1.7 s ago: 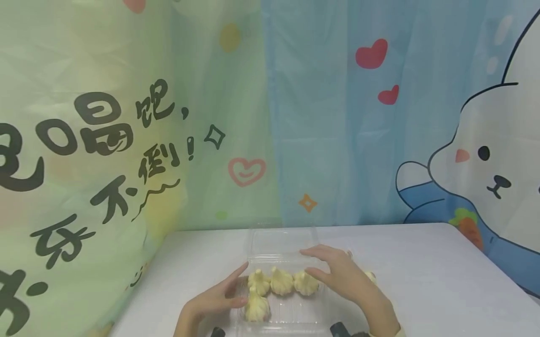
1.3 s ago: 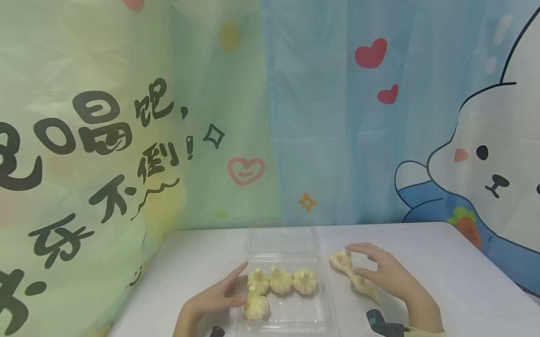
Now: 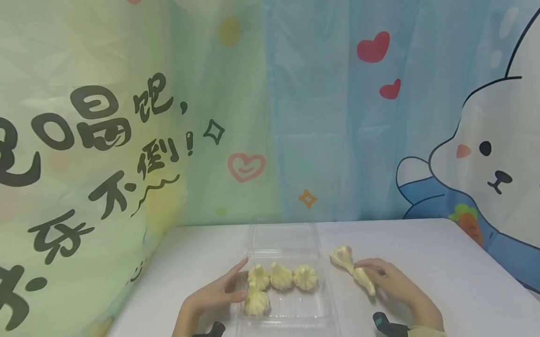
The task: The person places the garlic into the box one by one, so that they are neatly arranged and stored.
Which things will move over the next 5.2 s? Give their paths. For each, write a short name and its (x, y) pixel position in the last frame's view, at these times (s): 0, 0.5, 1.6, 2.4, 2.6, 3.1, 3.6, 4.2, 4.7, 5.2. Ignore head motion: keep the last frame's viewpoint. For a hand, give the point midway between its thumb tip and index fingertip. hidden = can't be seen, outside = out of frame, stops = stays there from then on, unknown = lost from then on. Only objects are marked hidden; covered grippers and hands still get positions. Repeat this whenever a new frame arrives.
garlic bulb: (364, 279) (366, 278) (367, 275) (357, 263) (348, 260) (327, 267) (316, 272) (312, 285) (305, 295) (297, 303)
right hand: (363, 263) (369, 271) (370, 269) (361, 257) (351, 254) (332, 261) (322, 267) (318, 278) (309, 287) (303, 298)

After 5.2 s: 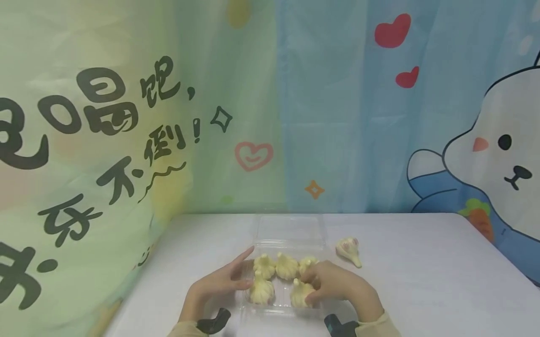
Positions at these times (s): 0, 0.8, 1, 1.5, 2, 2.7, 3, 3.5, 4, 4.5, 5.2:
garlic bulb: (302, 294) (294, 295) (292, 293) stops
garlic bulb: (348, 249) (348, 249) (348, 249) (348, 249) (348, 249) (348, 249) (348, 250) (350, 251) (351, 251) (354, 251) (357, 261)
right hand: (309, 289) (305, 291) (303, 291) (301, 293) (303, 290) (343, 244) (355, 244) (357, 248) (359, 246) (358, 244) (362, 254)

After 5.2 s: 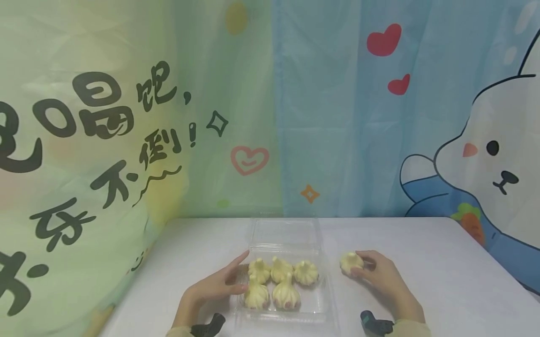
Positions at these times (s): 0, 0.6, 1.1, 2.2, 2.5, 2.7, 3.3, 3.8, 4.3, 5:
garlic bulb: (351, 264) (351, 265) (349, 259) (325, 257) (318, 265) (315, 269) (311, 280) (311, 287) (309, 293) (309, 297)
right hand: (356, 257) (358, 258) (356, 255) (332, 251) (326, 257) (323, 262) (318, 273) (317, 277) (315, 284) (315, 287)

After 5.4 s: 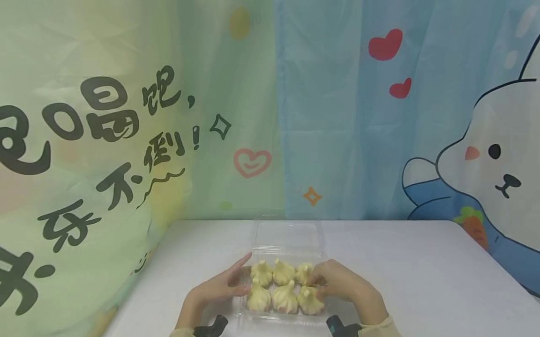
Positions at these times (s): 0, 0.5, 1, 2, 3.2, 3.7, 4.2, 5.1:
right hand: (317, 289) (315, 275) (329, 234) (324, 234) (331, 257) (330, 261) (332, 272) (331, 273)

